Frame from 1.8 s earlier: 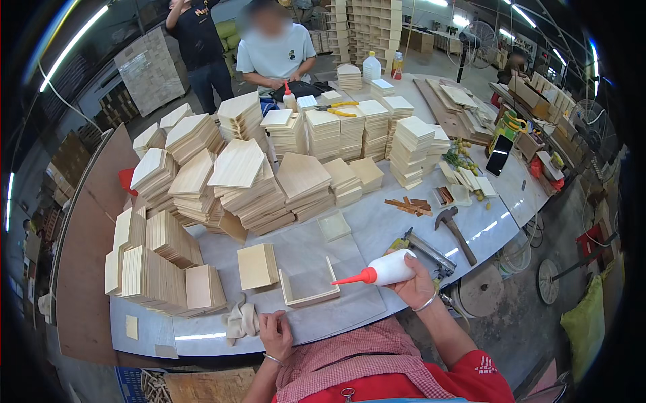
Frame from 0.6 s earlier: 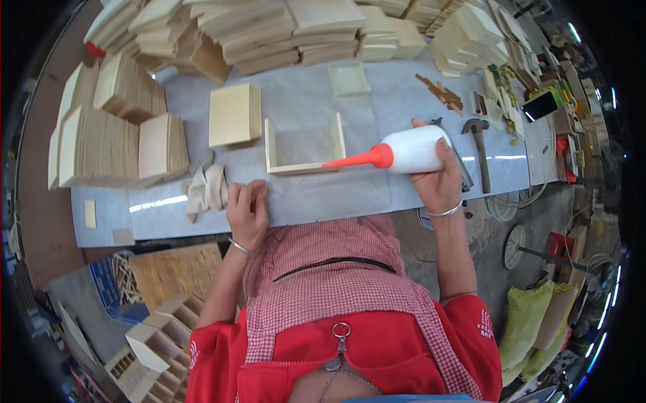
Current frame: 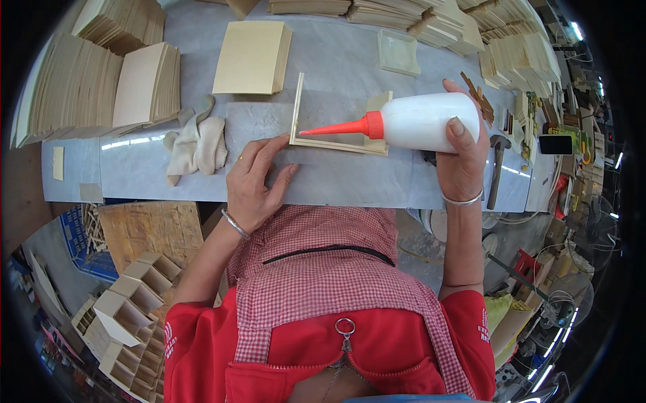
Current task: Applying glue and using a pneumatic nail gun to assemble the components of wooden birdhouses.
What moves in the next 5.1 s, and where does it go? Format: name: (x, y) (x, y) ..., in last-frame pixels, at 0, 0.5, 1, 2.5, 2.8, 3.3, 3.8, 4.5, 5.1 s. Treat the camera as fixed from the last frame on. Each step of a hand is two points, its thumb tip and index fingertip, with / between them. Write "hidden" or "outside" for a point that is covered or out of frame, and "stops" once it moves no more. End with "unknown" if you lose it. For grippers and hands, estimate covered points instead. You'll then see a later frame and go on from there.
white glue bottle with red nozzle: (419, 122) (405, 121) (405, 119) (417, 63) (410, 111) (413, 119) (449, 139) (482, 161) (487, 132)
left hand: (291, 167)/(285, 137) (289, 168)/(286, 137) (287, 169)/(285, 138) (286, 171)/(287, 139) (280, 165)/(286, 139) (275, 163)/(282, 143) (267, 163)/(274, 145) (260, 159)/(268, 144) (258, 161)/(267, 144)
right hand: (452, 120)/(447, 84) (443, 126)/(450, 80) (442, 123)/(446, 79) (461, 66)/(459, 41) (454, 110)/(451, 74) (452, 118)/(460, 76) (480, 143)/(487, 100) (504, 164)/(511, 130) (509, 134)/(513, 106)

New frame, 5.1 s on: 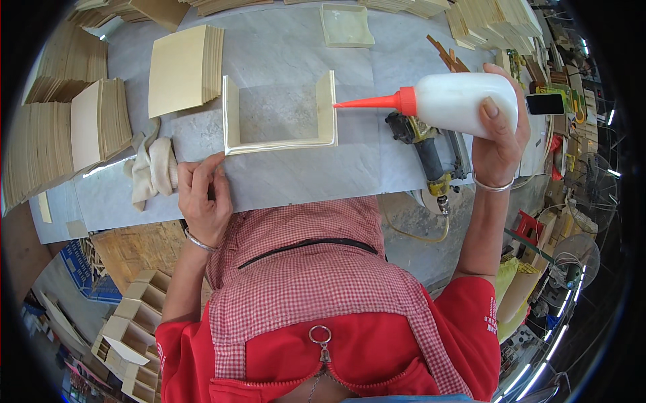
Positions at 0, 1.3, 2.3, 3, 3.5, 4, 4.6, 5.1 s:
white glue bottle with red nozzle: (456, 102) (420, 52) stops
pentagonal wooden panel: hidden outside outside (272, 44) (284, 81) (291, 65) (287, 87) (289, 82)
left hand: (216, 171)/(219, 153) (220, 172)/(222, 158) (239, 173)/(230, 156) (244, 98)/(247, 69) (230, 130)/(228, 95) (246, 145)/(217, 92) (253, 152)/(231, 112) (243, 142)/(233, 119)
right hand: (488, 100)/(491, 66) (446, 36)/(437, 39) outside (289, 157)/(288, 143) (353, 111)/(359, 95) (355, 92)/(357, 78) (343, 108)/(352, 95) (350, 136)/(356, 124)

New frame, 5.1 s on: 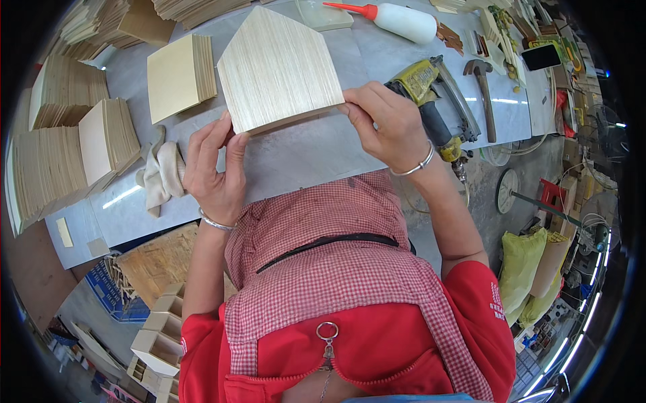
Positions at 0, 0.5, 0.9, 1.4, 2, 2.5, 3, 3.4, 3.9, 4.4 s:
pentagonal wooden panel: (279, 72) (279, 68) (277, 67) (282, 66) (279, 68) (282, 68) (274, 68) (262, 71) (276, 67) (282, 64)
yellow pneumatic nail gun: (428, 95) (428, 95) (428, 95) (428, 95) (428, 95) (428, 95) (428, 95) (428, 95) (427, 92) (443, 98)
left hand: (243, 133)/(229, 112) (239, 127)/(229, 110) (239, 128)/(227, 113) (245, 130)/(233, 107) (241, 126)/(236, 109) (242, 129)/(239, 109) (237, 125)/(234, 110) (229, 128)/(229, 112) (240, 124)/(236, 109) (246, 124)/(242, 108)
right hand: (346, 110)/(349, 97) (350, 103)/(353, 98) (349, 102)/(350, 96) (353, 102)/(355, 95) (350, 101)/(351, 93) (353, 102)/(354, 93) (347, 104)/(348, 93) (375, 104)/(376, 93) (433, 124)/(447, 90) (435, 155)/(433, 142)

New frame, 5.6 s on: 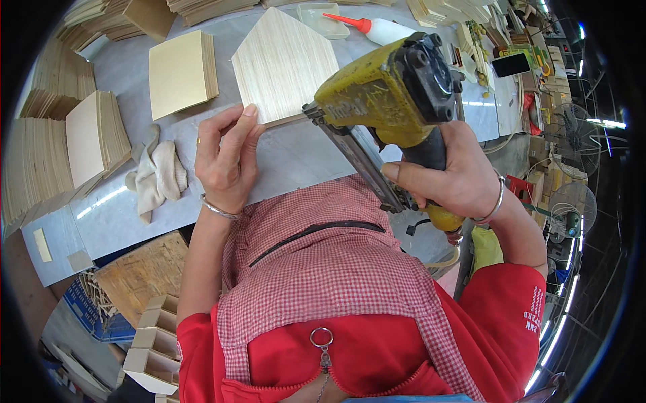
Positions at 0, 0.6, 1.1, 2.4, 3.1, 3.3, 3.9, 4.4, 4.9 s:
U-shaped wooden frame: (286, 121) (286, 121) (286, 121) (296, 92) (309, 101) (307, 100) (307, 100) (319, 112) (308, 119)
pentagonal wooden panel: (284, 65) (274, 67) (265, 60) (321, 53) (326, 57) (323, 57) (323, 57) (317, 64) (307, 77)
yellow pneumatic nail gun: (392, 113) (387, 111) (352, 107) (436, 109) (432, 116) (438, 115) (434, 105) (439, 105) (430, 101)
left hand: (255, 125)/(254, 109) (252, 128)/(255, 106) (236, 140)/(256, 107) (292, 115)/(266, 68) (316, 105)/(305, 68) (286, 102)/(275, 75) (168, 168)/(158, 152) (296, 102)/(283, 72) (284, 116)/(282, 103)
right hand: (393, 171)/(397, 155) (383, 185)/(385, 162) (351, 184)/(358, 158) (425, 150)/(428, 143) (422, 163)/(424, 156) (427, 164)/(429, 160) (424, 152)/(427, 146) (432, 147)/(436, 145) (424, 145)/(426, 146)

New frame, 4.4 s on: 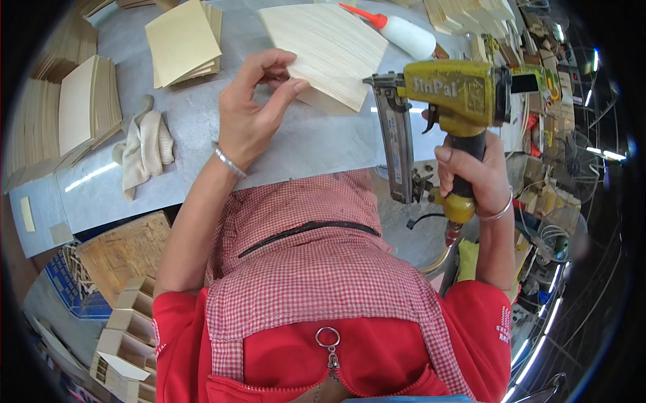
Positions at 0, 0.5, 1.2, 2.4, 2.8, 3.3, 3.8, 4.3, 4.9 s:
pentagonal wooden panel: (328, 50) (315, 61) (311, 60) (308, 56) (302, 51) (299, 51) (314, 56) (293, 57) (293, 57)
yellow pneumatic nail gun: (449, 109) (444, 106) (443, 110) (417, 124) (397, 108) (389, 107) (444, 113) (472, 142) (463, 148)
left hand: (301, 87)/(291, 55) (286, 101)/(286, 87) (285, 99)/(289, 85) (294, 100)/(298, 85) (285, 100)/(291, 88) (275, 104)/(298, 87) (280, 108)/(293, 84) (352, 155)/(356, 120) (400, 169)/(390, 131)
right hand: (438, 151)/(442, 149) (430, 148)/(432, 149) (429, 159)/(424, 148) (414, 181)/(416, 167) (397, 176)/(402, 158) (393, 175)/(399, 160) (430, 166)/(426, 157) (442, 153)/(434, 159) (443, 155)/(435, 165)

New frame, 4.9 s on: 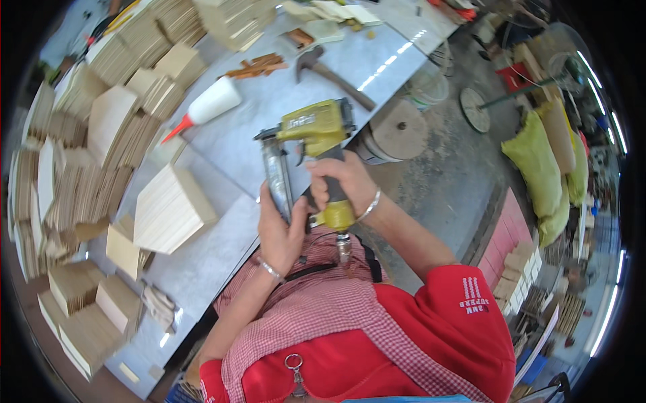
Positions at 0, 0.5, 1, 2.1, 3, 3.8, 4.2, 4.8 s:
U-shaped wooden frame: (200, 204) (200, 204) (200, 204) (229, 229) (209, 232) (207, 232) (207, 229) (209, 223)
pentagonal wooden panel: (169, 210) (169, 210) (169, 210) (192, 217) (174, 203) stops
yellow pneumatic nail gun: (315, 141) (318, 137) (306, 142) (296, 113) (296, 113) (296, 113) (296, 113) (309, 105)
left hand: (303, 202)/(272, 180) (310, 214)/(275, 194) (288, 199)/(268, 170) (170, 184)/(180, 188) (200, 238)/(194, 225) (194, 236)/(193, 223) (194, 237)/(194, 223) (198, 233)/(194, 220)
right hand: (311, 163)/(317, 176) (323, 156)/(305, 148) (311, 158)/(291, 156) (232, 210)/(224, 195) (210, 222)/(209, 214) (208, 222)/(207, 214) (215, 221)/(207, 213) (316, 126)/(327, 112)

